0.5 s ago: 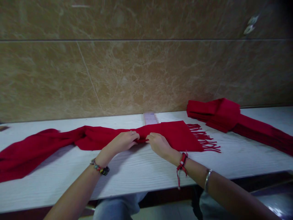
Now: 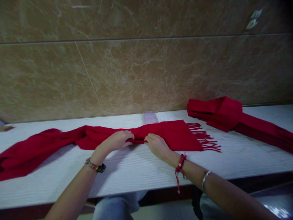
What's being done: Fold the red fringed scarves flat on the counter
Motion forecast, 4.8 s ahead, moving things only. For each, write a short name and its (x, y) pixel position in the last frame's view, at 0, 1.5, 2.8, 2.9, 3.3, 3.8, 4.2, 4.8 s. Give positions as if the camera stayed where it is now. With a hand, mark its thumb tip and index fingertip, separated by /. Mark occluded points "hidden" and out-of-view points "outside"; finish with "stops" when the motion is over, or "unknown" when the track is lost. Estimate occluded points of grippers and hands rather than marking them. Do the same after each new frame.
red fringed scarf: (109, 134) (109, 133) (110, 136) (109, 134) (110, 135) (110, 133) (115, 135) (109, 133)
left hand: (131, 142)/(133, 142) (129, 148)/(130, 151) (136, 139)/(140, 137) (131, 135)/(132, 131) (134, 138)/(139, 138) (131, 135)/(133, 135) (113, 135)/(114, 132) (127, 147)/(131, 137)
right hand: (145, 143)/(146, 143) (142, 151)/(141, 151) (142, 151)/(139, 150) (143, 151)/(139, 150) (143, 151)/(139, 150) (143, 152)/(139, 151) (143, 151)/(139, 150) (144, 150)/(142, 150)

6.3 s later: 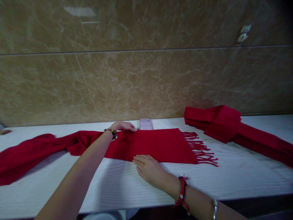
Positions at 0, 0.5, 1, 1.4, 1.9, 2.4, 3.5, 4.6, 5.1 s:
red fringed scarf: (114, 147) (114, 150) (108, 137) (109, 137) (104, 140) (103, 142) (104, 144) stops
left hand: (135, 134)/(133, 134) (139, 132)/(137, 133) (145, 132)/(146, 130) (143, 128)/(148, 128) (127, 150)/(131, 145) (125, 156)/(135, 155) (132, 160)/(138, 160) unknown
right hand: (137, 167)/(132, 162) (137, 167)/(133, 159) (142, 161)/(144, 151) (142, 162)/(144, 151) (143, 162)/(140, 156) (148, 163)/(144, 160) (155, 164)/(152, 164) stops

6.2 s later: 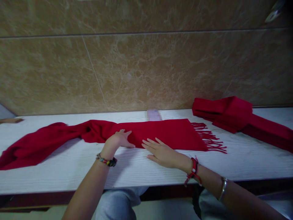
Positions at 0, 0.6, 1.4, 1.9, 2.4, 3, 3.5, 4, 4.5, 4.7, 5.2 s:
red fringed scarf: (112, 130) (114, 131) (111, 128) (119, 137) (121, 137) (114, 126) (115, 127) (111, 128) (116, 136) stops
left hand: (134, 147)/(130, 131) (143, 146)/(143, 132) (139, 124)/(141, 122) (137, 125)/(140, 121) (138, 124)/(139, 122) (143, 125)/(145, 122) (142, 122)/(144, 118) (133, 131)/(137, 129) (130, 126)/(131, 125) stops
right hand: (147, 157)/(141, 146) (161, 152)/(152, 147) (156, 151)/(153, 151) (155, 150)/(149, 150) (154, 150)/(145, 147) (154, 151)/(145, 148) (156, 150)/(146, 147) (157, 151)/(146, 147) (137, 145)/(133, 138) (132, 148)/(128, 139) unknown

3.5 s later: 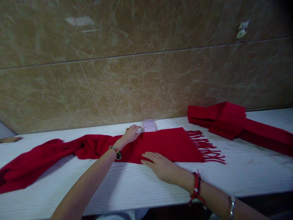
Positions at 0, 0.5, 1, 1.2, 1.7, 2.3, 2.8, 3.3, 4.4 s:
red fringed scarf: (110, 142) (106, 143) (111, 151) (110, 150) (111, 150) (109, 147) (109, 148) (111, 150) (110, 147)
left hand: (138, 134)/(140, 129) (128, 144)/(133, 142) (126, 139)/(127, 137) (127, 139)/(128, 137) (127, 137)/(126, 136) (121, 134)/(120, 133) (117, 134)/(119, 133) (129, 138)/(128, 137) (124, 136)/(123, 135)
right hand: (151, 165)/(141, 162) (152, 166)/(141, 162) (131, 160)/(128, 152) (125, 164)/(123, 154) unknown

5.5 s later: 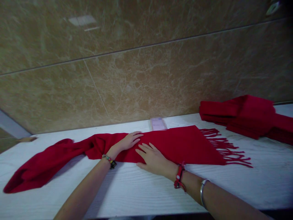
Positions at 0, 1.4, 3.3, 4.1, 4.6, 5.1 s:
red fringed scarf: (116, 139) (113, 144) (114, 142) (112, 142) (114, 145) (114, 146)
left hand: (139, 140)/(143, 136) (136, 156)/(137, 145) (134, 158)/(136, 145) (136, 159)/(136, 145) (144, 153)/(144, 144) (143, 153)/(145, 144)

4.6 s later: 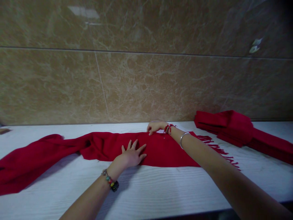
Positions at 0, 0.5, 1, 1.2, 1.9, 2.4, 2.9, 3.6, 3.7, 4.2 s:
red fringed scarf: (114, 145) (114, 145) (113, 145) (113, 144) (124, 153) (122, 155) (121, 141) (122, 144) (123, 144) (125, 168)
right hand: (150, 135)/(147, 134) (155, 133)/(154, 132) (166, 134)/(164, 133) (168, 133)/(167, 133) (134, 143)/(133, 135) (139, 161)/(138, 148) (150, 167)/(148, 152) (188, 163)/(181, 148) (191, 164)/(183, 149) (201, 157)/(191, 147)

